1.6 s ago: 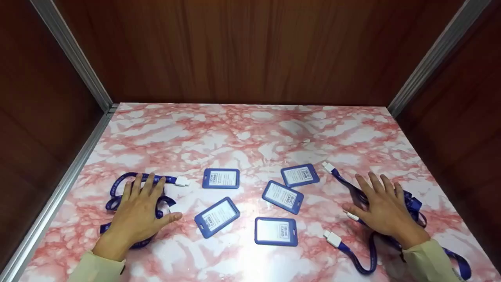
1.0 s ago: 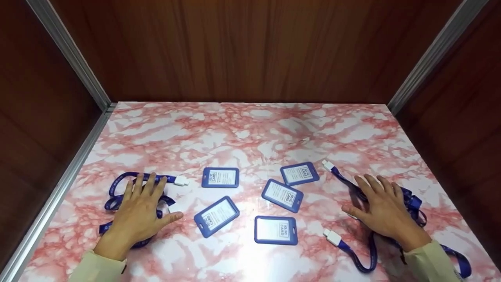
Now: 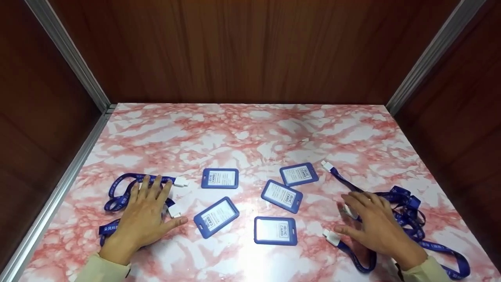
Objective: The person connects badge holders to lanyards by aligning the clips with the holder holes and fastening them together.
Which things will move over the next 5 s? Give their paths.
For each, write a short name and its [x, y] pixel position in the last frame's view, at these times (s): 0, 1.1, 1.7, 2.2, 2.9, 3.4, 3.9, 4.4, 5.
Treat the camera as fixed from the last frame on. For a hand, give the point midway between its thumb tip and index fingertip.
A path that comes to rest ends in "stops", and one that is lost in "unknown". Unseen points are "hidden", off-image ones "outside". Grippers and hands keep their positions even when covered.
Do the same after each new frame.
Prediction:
blue lanyard with white clip: [372, 260] [372, 260] [369, 264] [370, 264] [368, 262] [392, 243] [391, 241] [387, 238] [385, 237]
right hand: [341, 208] [336, 237] [339, 237] [336, 233] [332, 231] [330, 229] [327, 229] [324, 229] [323, 230]

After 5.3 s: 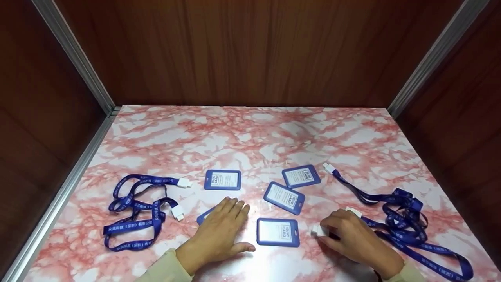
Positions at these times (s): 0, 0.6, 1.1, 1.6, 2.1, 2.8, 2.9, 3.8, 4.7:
blue lanyard with white clip: [385, 237] [383, 236] [380, 235] [378, 234] [377, 234] [375, 234] [375, 234] stops
left hand: [256, 223] [264, 226] [268, 226] [272, 227] [272, 227] [272, 229] stops
right hand: [324, 232] [321, 233] [320, 233] [318, 233] [317, 234] [314, 234] [314, 234] [309, 234] [307, 233]

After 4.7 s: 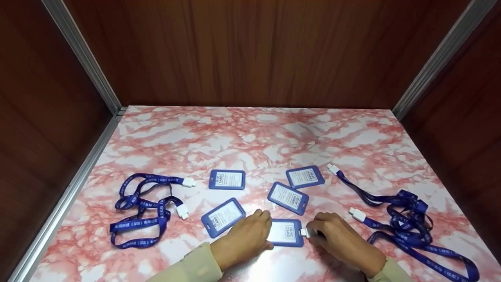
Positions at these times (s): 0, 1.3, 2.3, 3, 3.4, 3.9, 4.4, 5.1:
blue lanyard with white clip: [376, 234] [376, 235] [376, 235] [376, 235] [376, 235] [375, 235] [377, 235] [365, 245]
right hand: [311, 233] [310, 233] [309, 234] [307, 234] [308, 232] [310, 229] [316, 225] [323, 219]

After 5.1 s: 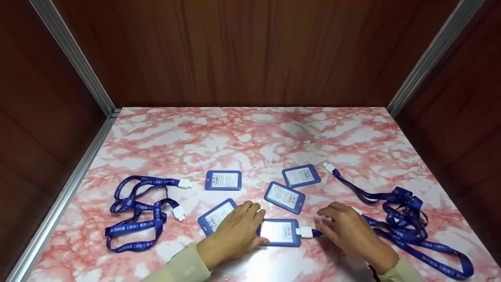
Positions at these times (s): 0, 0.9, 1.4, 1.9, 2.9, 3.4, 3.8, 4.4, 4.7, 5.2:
right hand: [320, 218] [336, 211] [342, 209] [347, 205] [356, 208] [357, 212] [358, 215] [354, 212] [353, 210] [349, 211]

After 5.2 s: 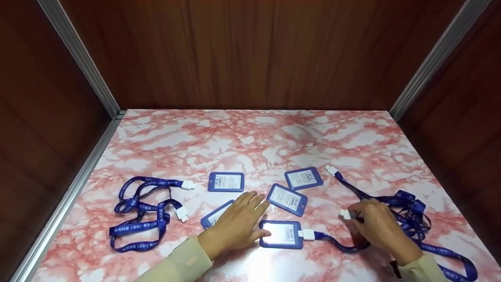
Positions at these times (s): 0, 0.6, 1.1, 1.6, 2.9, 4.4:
left hand: [274, 214] [277, 209] [279, 204] [281, 201] [285, 193] [286, 201]
right hand: [351, 213] [349, 215] [346, 215] [345, 215] [343, 214] [335, 213]

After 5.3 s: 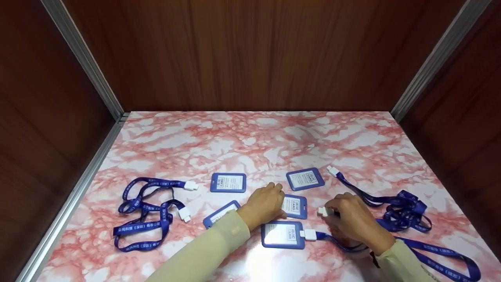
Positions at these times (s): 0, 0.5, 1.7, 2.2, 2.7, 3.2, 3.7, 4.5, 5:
right hand: [330, 213] [327, 212] [324, 211] [322, 210] stops

